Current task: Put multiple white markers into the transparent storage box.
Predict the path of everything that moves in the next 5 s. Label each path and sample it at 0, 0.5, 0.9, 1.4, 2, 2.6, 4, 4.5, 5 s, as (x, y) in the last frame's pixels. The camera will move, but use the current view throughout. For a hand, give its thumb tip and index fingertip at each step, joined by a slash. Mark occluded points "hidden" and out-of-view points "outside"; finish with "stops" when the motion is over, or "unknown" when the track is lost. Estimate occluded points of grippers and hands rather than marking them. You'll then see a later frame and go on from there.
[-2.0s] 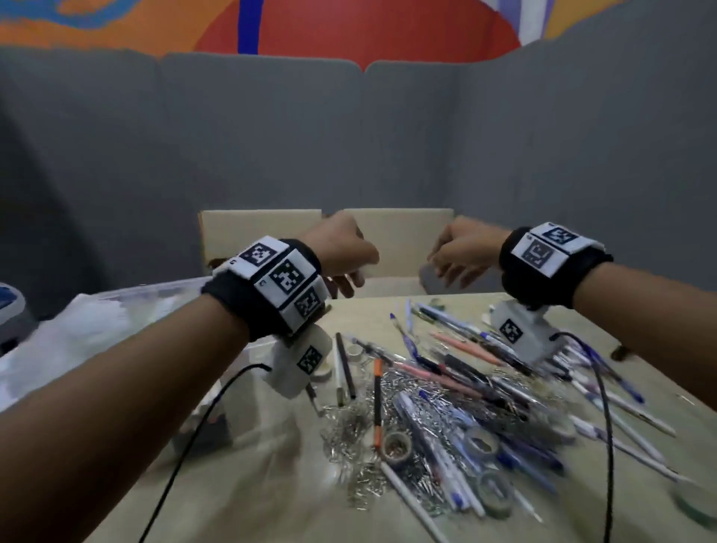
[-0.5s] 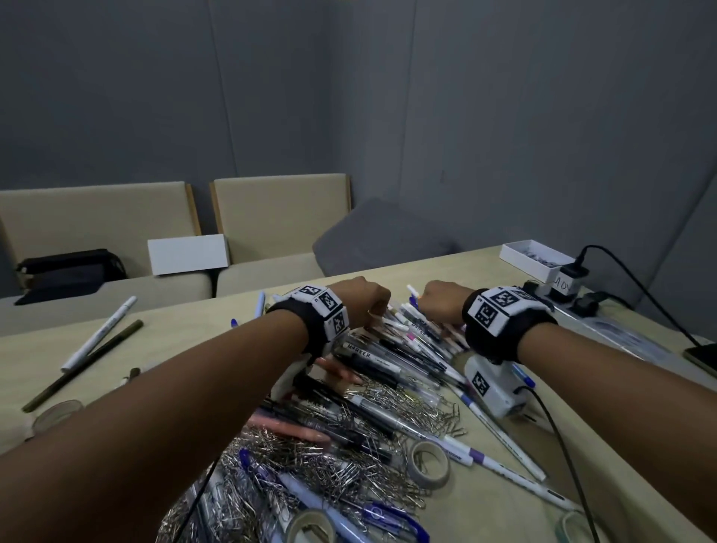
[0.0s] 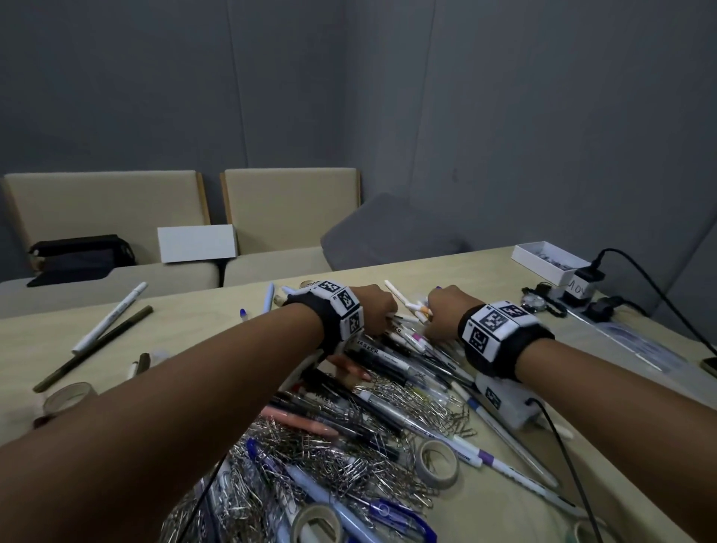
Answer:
bunch of white markers: (400, 324) (395, 317) (400, 310) (398, 306) (395, 267) (412, 284) (447, 339) (407, 325) (397, 350)
bunch of white markers with a yellow band: (412, 306) (446, 290) (453, 295) (441, 305) (444, 292) (449, 298) (506, 368) (489, 398) (471, 344)
left hand: (387, 319)/(379, 319) (381, 334)/(380, 323) (382, 307)/(384, 302) (388, 329)/(389, 310) (387, 278)/(385, 289) (399, 294)/(393, 290) (436, 368)/(423, 341) (385, 333)/(376, 323) (378, 371)/(374, 351)
right hand: (424, 326)/(434, 320) (443, 298)/(452, 304) (459, 309)/(463, 313) (447, 317)/(458, 317) (447, 304)/(459, 308) (449, 308)/(460, 308) (505, 395)/(515, 393) (484, 430)/(504, 411) (455, 359)/(489, 373)

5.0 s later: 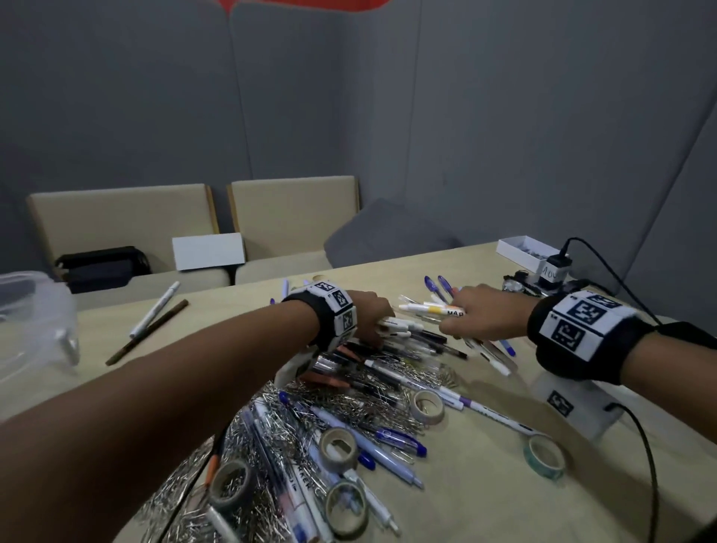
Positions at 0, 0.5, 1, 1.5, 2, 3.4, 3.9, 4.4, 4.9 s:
bunch of white markers: (394, 326) (391, 322) (121, 178) outside outside hidden hidden hidden hidden
bunch of white markers with a yellow band: (450, 312) (427, 274) (244, 162) outside outside hidden hidden hidden hidden
bunch of white markers: hidden hidden hidden hidden hidden (298, 507) (298, 507) (268, 523) (264, 502)
white markers with purple bands: (479, 410) (479, 410) hidden hidden hidden (433, 346) (400, 357) (354, 358) (357, 402)
left hand: (380, 343)/(376, 328) (384, 344)/(370, 320) (166, 198)/(120, 206) outside outside (291, 409)/(295, 406) (276, 421)/(288, 414) (272, 490)/(299, 508) (249, 502)/(287, 505)
right hand: (438, 324)/(465, 334) (413, 286)/(435, 295) (210, 165)/(220, 198) outside outside (447, 364)/(439, 364) (409, 372)/(411, 373) (361, 377)/(359, 375) (359, 434)/(370, 420)

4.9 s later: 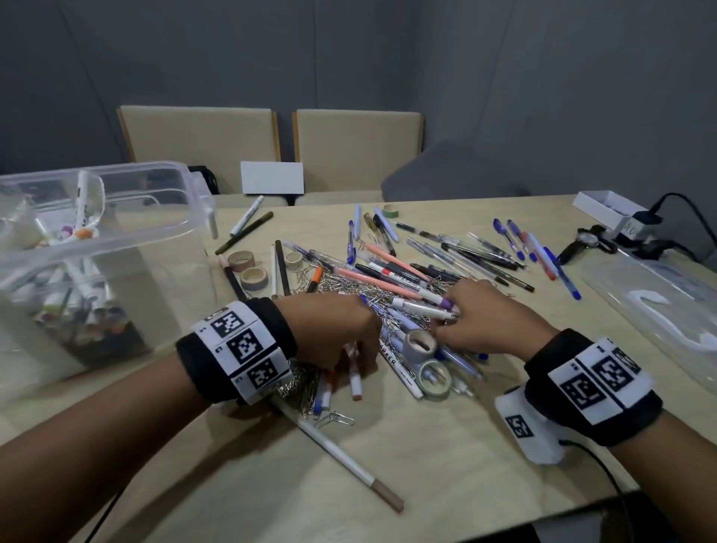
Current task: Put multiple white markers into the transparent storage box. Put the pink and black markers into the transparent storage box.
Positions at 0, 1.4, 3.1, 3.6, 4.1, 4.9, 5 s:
bunch of white markers: (353, 367) (364, 341) outside (27, 234) (44, 240) stops
white markers with purple bands: (435, 307) (405, 279) (63, 163) (61, 225) (82, 239) stops
left hand: (343, 363)/(372, 371) (363, 331)/(373, 329) outside (32, 218)/(48, 231) (57, 157)/(59, 165) (347, 291)/(352, 293) (348, 281)/(353, 283)
right hand: (434, 332)/(444, 323) (398, 305)/(407, 306) (58, 157)/(47, 173) (39, 211)/(45, 224) (85, 154)/(84, 157) (427, 283)/(415, 281) (432, 280)/(417, 279)

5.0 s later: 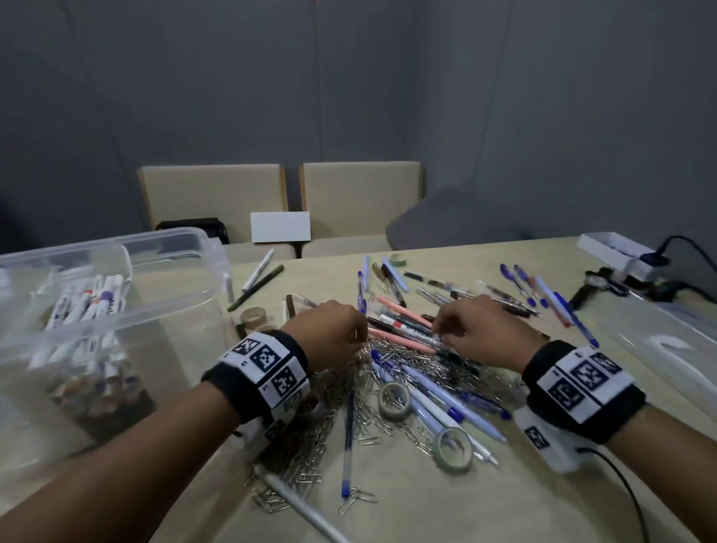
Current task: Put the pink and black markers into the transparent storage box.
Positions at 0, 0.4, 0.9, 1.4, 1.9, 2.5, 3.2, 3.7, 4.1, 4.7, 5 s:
pink marker: (400, 340) (400, 340) (405, 345) (408, 338) (384, 281) (392, 284) (429, 290) (404, 256) (400, 266) (429, 264) (445, 287)
bunch of black markers: hidden hidden (397, 301) (419, 311) (404, 306) (411, 317) (499, 259) (471, 285) (463, 276) (469, 271) (488, 270)
left hand: (360, 338)/(366, 339) (378, 333)/(392, 326) (379, 342)/(380, 328) (398, 348)/(389, 339) (355, 291)/(362, 298) (377, 298)/(385, 302) (422, 312)/(419, 308) (385, 271)/(394, 272) (388, 278)/(390, 282) (418, 279)/(415, 277) (423, 305)/(425, 302)
right hand: (445, 334)/(430, 333) (418, 331)/(409, 326) (431, 330)/(419, 313) (426, 320)/(432, 318) (422, 314)/(424, 313) (432, 331)/(436, 326) (510, 270)/(501, 281) (479, 307)/(484, 313) (468, 293)/(471, 296) (476, 279)/(483, 283) (473, 287)/(495, 293)

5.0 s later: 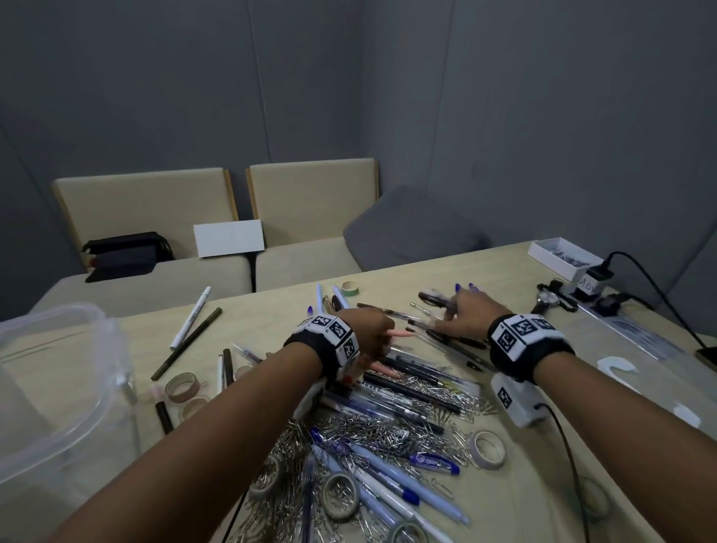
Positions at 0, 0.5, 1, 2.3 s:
pink marker: (397, 334) (326, 215) outside hidden
bunch of black markers: (441, 303) (408, 300) (62, 270) hidden
left hand: (376, 347)/(378, 342) (310, 246)/(316, 252) outside (19, 330)/(18, 319)
right hand: (427, 324)/(450, 327) (411, 311)/(420, 311) (42, 281)/(9, 287) (74, 318)/(72, 319)

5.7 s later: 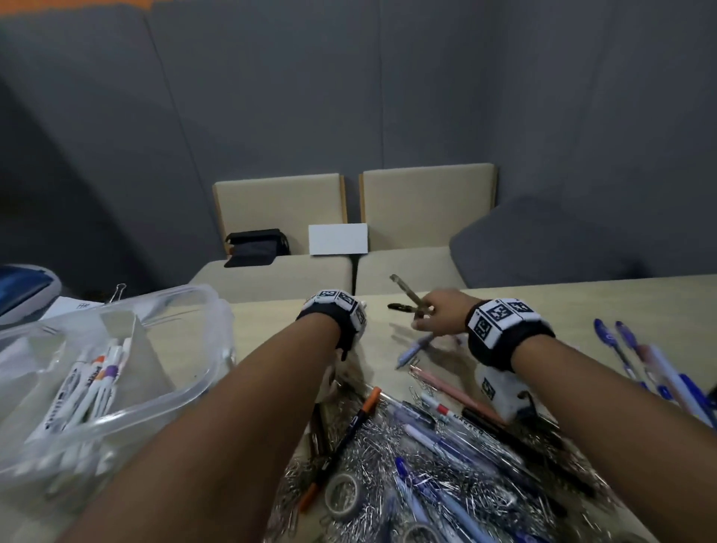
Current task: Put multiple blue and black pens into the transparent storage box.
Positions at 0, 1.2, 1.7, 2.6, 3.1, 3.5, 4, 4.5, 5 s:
bunch of blue and black pens: hidden (527, 333) (585, 360) (590, 370) (568, 343) (527, 233) (107, 277) hidden hidden
bunch of dark pens: (414, 302) (589, 326) (610, 343) (610, 355) (679, 383) (609, 412) (294, 260) hidden hidden
left hand: (351, 312)/(342, 310) (506, 339)/(506, 334) (561, 367)/(557, 359) (569, 389)/(565, 374) (537, 334)/(536, 334) (495, 261)/(484, 285) (122, 297)/(144, 301) (145, 305)/(162, 306) (356, 251)/(369, 254)
right hand: (413, 325)/(422, 324) (581, 356)/(600, 354) (607, 377)/(625, 363) (611, 383)/(626, 371) (701, 401)/(686, 407) (627, 438)/(641, 438) (304, 281)/(306, 297) (140, 341)/(166, 328) (476, 300)/(472, 296)

